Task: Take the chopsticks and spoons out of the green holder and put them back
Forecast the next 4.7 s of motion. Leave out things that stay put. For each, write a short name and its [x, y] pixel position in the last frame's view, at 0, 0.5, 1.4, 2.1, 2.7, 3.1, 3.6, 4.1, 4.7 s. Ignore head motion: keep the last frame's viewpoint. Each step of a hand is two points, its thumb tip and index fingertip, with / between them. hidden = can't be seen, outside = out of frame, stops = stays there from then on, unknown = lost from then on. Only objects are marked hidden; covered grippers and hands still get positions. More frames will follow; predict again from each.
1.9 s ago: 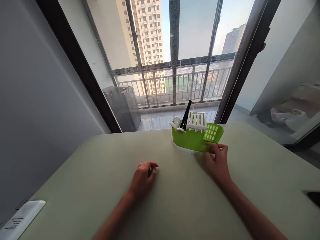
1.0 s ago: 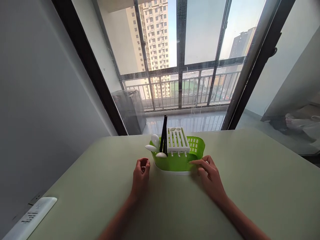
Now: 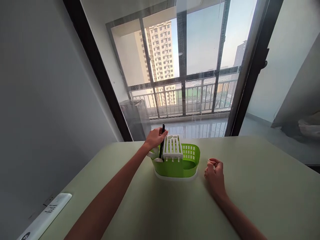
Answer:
bunch of black chopsticks: [162, 143] [150, 135] [93, 208] [91, 215] [93, 223] stops
left hand: [169, 132]/[167, 133] [142, 119]/[144, 122] [116, 175]/[115, 178] [118, 184]/[115, 182] [133, 161]/[129, 161] [153, 143]/[157, 142] [160, 152]/[161, 149] [166, 167]/[164, 158] [162, 154]/[161, 155]

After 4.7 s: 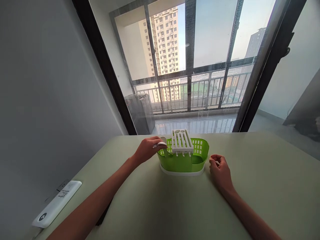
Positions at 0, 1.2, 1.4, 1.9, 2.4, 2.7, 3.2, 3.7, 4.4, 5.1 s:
bunch of white spoons: [162, 145] [165, 144] [166, 144] [160, 137] [130, 139] [131, 173] [132, 184] [132, 192] [130, 196] [133, 188]
left hand: [167, 146]/[166, 147] [169, 141]/[163, 145] [171, 142]/[163, 147] [161, 129]/[158, 133] [127, 129]/[128, 140] [135, 161]/[127, 168] [139, 173]/[127, 174] [143, 175]/[131, 178] [145, 171]/[138, 172] [206, 158]/[198, 139]

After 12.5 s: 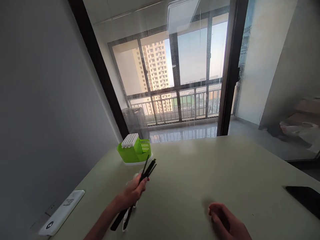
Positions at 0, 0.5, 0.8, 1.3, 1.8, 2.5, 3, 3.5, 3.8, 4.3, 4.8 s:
bunch of black chopsticks: [135, 194] [173, 190] [179, 193] [183, 201] [195, 193] stops
bunch of white spoons: [131, 189] [131, 189] [131, 189] [131, 189] [131, 189] [135, 187] [135, 187] [163, 172] [202, 182] [216, 195] [214, 199]
left hand: [148, 177]/[148, 183] [175, 191]/[176, 184] [178, 192]/[179, 181] [178, 192]/[177, 185] [177, 199]/[171, 187] [138, 189]/[124, 186] [138, 184]/[138, 182] [166, 175]/[164, 169] [205, 185]/[202, 186] [218, 202]/[213, 202] [219, 211]/[212, 204]

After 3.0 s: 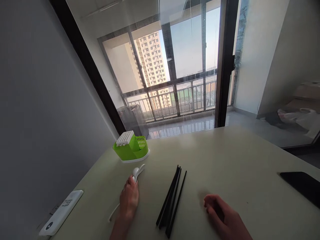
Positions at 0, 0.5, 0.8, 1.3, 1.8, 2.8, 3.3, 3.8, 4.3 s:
bunch of white spoons: [131, 185] [158, 169] [195, 176] [209, 188] [208, 191] stops
left hand: [135, 182]/[134, 180] [160, 171]/[159, 166] [199, 178]/[196, 180] [212, 194]/[207, 194] [212, 202]/[206, 196] [200, 178]/[196, 178] [202, 177]/[196, 177] [167, 153]/[164, 151] [138, 137]/[135, 136]
right hand: [208, 204]/[206, 206] [208, 203]/[206, 205] [216, 193]/[216, 182] [215, 194]/[207, 184] [210, 197]/[206, 187] [212, 195]/[213, 191] stops

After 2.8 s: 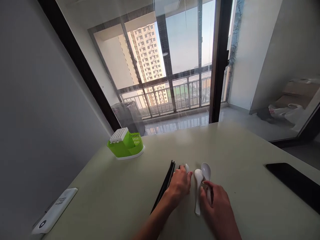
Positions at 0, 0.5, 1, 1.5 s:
left hand: [192, 172]/[189, 172] [194, 172]/[189, 171] [160, 149]/[158, 147] [131, 135]/[128, 134]

